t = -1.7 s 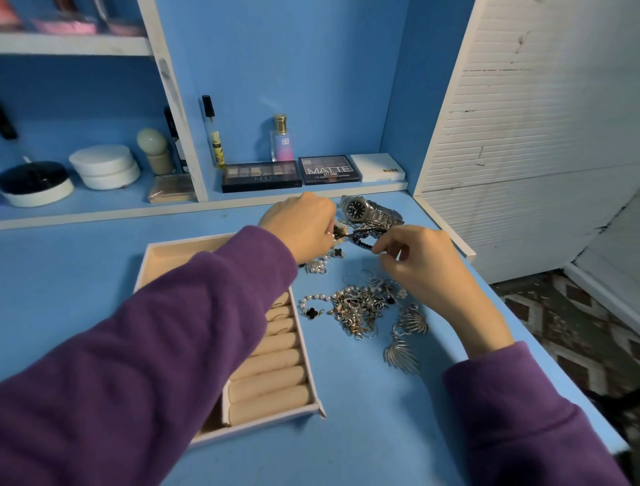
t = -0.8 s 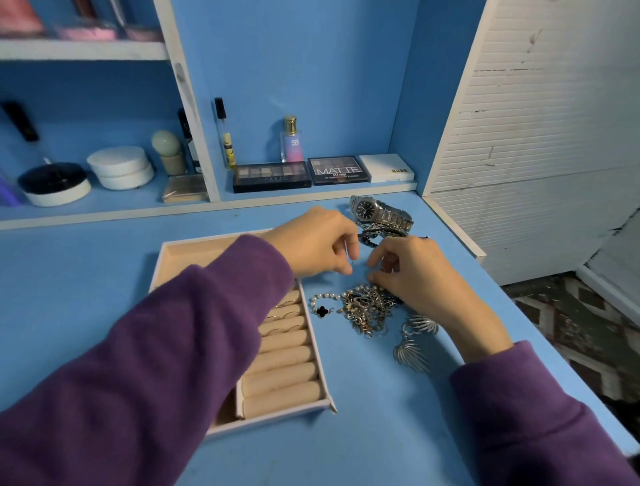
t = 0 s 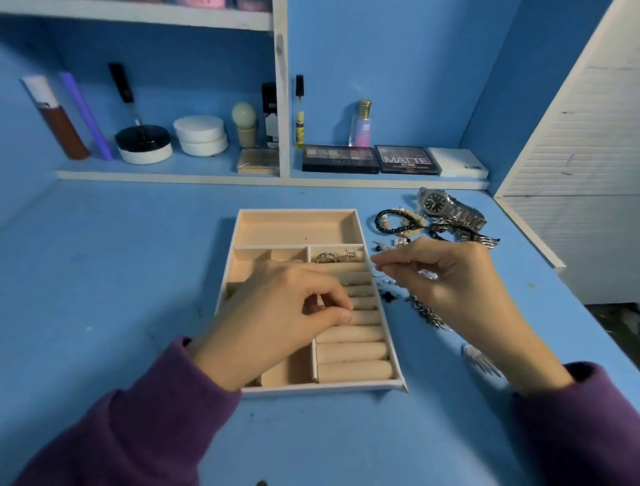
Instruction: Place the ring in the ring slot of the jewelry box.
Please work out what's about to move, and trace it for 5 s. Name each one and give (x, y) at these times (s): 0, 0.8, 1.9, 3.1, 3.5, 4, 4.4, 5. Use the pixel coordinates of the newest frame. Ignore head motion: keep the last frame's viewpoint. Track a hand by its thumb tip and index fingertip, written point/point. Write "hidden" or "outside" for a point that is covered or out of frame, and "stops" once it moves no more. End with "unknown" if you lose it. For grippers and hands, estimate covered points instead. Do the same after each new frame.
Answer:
thin metal ring: (375, 262) (355, 316) hidden (369, 317) stops
pearl strand with black clover: (388, 292) (388, 292) (388, 292) (388, 292) (397, 277) (398, 291) stops
tangle of silver and gold jewelry: (428, 313) (428, 313) (428, 313) (417, 287) (414, 285) (407, 290) (412, 300) (413, 300)
left hand: (358, 317)/(356, 315) (355, 316)/(360, 318) (352, 316)/(357, 319) (423, 242)/(430, 242) (412, 240)/(424, 243) (415, 256)/(431, 263) (428, 286)/(428, 275) (428, 289)/(431, 274)
right hand: (385, 268)/(370, 257) (367, 323)/(360, 323) (371, 305)/(367, 308) (488, 248)/(464, 247) (459, 268)/(439, 263) (433, 277)/(437, 275) (453, 251)/(453, 242) (442, 276)/(449, 277)

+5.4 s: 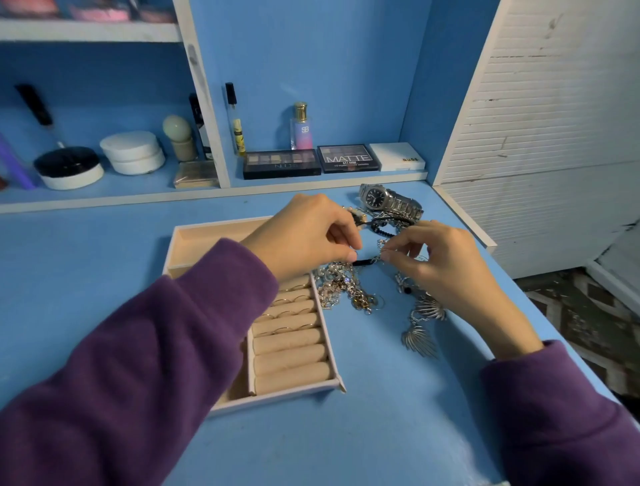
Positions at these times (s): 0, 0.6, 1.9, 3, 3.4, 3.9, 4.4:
thin gold ring: hidden (339, 284) (293, 338) (290, 344) stops
tangle of silver and gold jewelry: (347, 285) (332, 286) (332, 286) (332, 286) (344, 281) hidden hidden
left hand: (359, 256)/(363, 249) (334, 236)/(341, 233) (270, 347)/(279, 349) (327, 264)/(337, 266) (337, 248)/(349, 251) (381, 298)/(382, 289) (383, 303)/(382, 293)
right hand: (382, 254)/(381, 255) (336, 287)/(338, 289) (296, 343)/(286, 343) (332, 285)/(338, 268) (347, 259)/(346, 262) (394, 231)/(396, 229) (386, 245)/(377, 238)

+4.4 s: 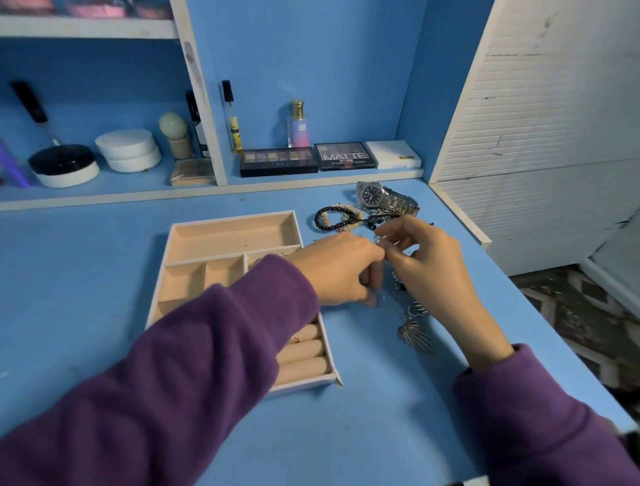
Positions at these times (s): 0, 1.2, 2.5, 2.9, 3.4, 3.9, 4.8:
thin gold ring: hidden hidden hidden hidden hidden (291, 298) (293, 352)
left hand: (380, 298)/(379, 289) (363, 297)/(364, 280) (346, 252)/(361, 259) (357, 274)/(362, 273) (368, 276)/(374, 280) (295, 306)/(299, 305) (299, 355)/(307, 350)
right hand: (383, 242)/(374, 234) (371, 303)/(379, 284) (368, 246)/(373, 252) (368, 249)/(372, 253) (375, 246)/(378, 250) (311, 284)/(307, 277) (302, 330)/(287, 334)

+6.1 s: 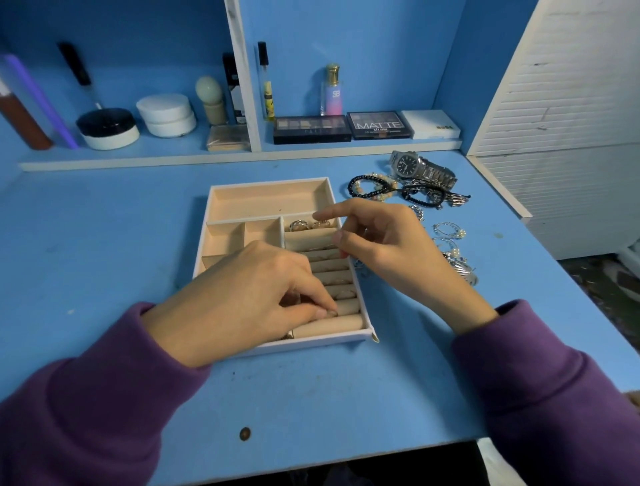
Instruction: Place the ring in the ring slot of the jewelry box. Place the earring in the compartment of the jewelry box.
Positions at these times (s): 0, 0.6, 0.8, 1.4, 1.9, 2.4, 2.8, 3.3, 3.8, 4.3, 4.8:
left hand: (335, 313)/(349, 309) (226, 192)/(224, 167) (219, 190)/(221, 162) (212, 192)/(222, 165) (204, 201)/(220, 171) stops
right hand: (334, 234)/(314, 221) (337, 272)/(323, 260) (332, 287)/(320, 264) (331, 297)/(316, 264) (324, 233)/(319, 224) (227, 307)/(219, 304) (224, 298)/(217, 304) (269, 260)/(265, 262) (274, 260)/(265, 263) (279, 262)/(267, 263) (270, 258)/(262, 258)

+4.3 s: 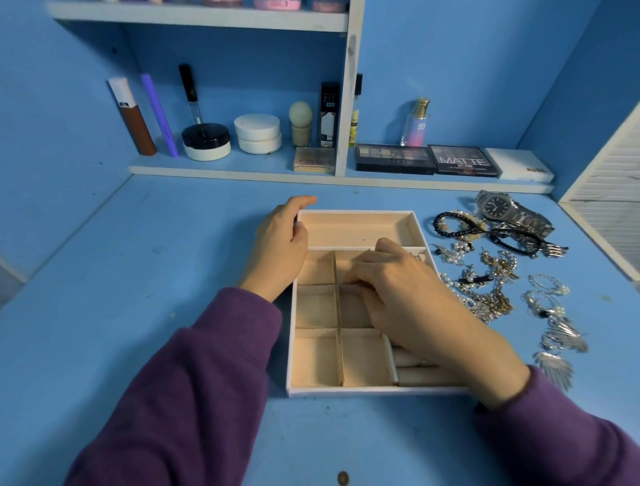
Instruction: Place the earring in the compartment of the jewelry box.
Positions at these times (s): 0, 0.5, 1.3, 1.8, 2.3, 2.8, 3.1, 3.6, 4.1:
pearl strand with black clover: (461, 248) (461, 248) (463, 254) (464, 258) (461, 259) (443, 199) (339, 209) (325, 257) (309, 236)
silver earring with black clover: (441, 252) (441, 252) (442, 254) (479, 229) (525, 204) (503, 191) (409, 201) (332, 229) (332, 222)
left hand: (297, 219)/(313, 194) (299, 220)/(315, 194) (452, 150)/(465, 160) (464, 260)/(453, 252) (476, 266)/(455, 257) (468, 183)/(456, 181) (359, 193)/(350, 190) (317, 244)/(319, 247) (310, 217)/(313, 218)
right hand: (366, 293)/(353, 292) (359, 289)/(350, 287) (453, 256)/(455, 259) (490, 230)/(495, 233) (539, 198)/(540, 205) (521, 187)/(524, 188) (426, 189)/(429, 190) (344, 216)/(342, 221) (344, 206)/(344, 215)

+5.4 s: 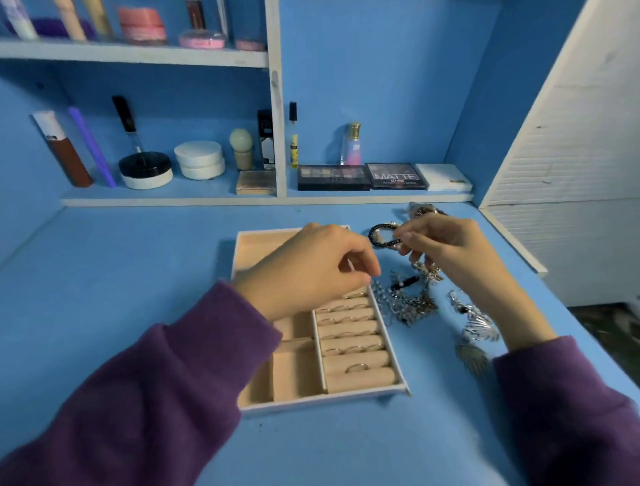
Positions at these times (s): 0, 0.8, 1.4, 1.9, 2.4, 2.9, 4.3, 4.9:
pearl strand with black clover: (382, 294) (392, 277) (401, 262) (409, 233) (400, 234) (288, 233) (250, 291) (250, 291)
small silver earring: hidden hidden hidden (398, 286) (405, 283) (351, 235) (285, 268) (283, 289)
left hand: (372, 275)/(383, 278) (385, 294)/(390, 293) (403, 241)/(401, 238) (421, 188)/(414, 188) (410, 182)/(405, 182) (295, 177)/(294, 174) (240, 247)/(253, 257) (244, 245)/(252, 254)
right hand: (401, 235)/(392, 236) (411, 233)/(402, 234) (415, 252)/(399, 249) (396, 283)/(411, 286) (400, 272)/(405, 279) (354, 230)/(351, 237) (288, 262)/(285, 264) (317, 265)/(290, 273)

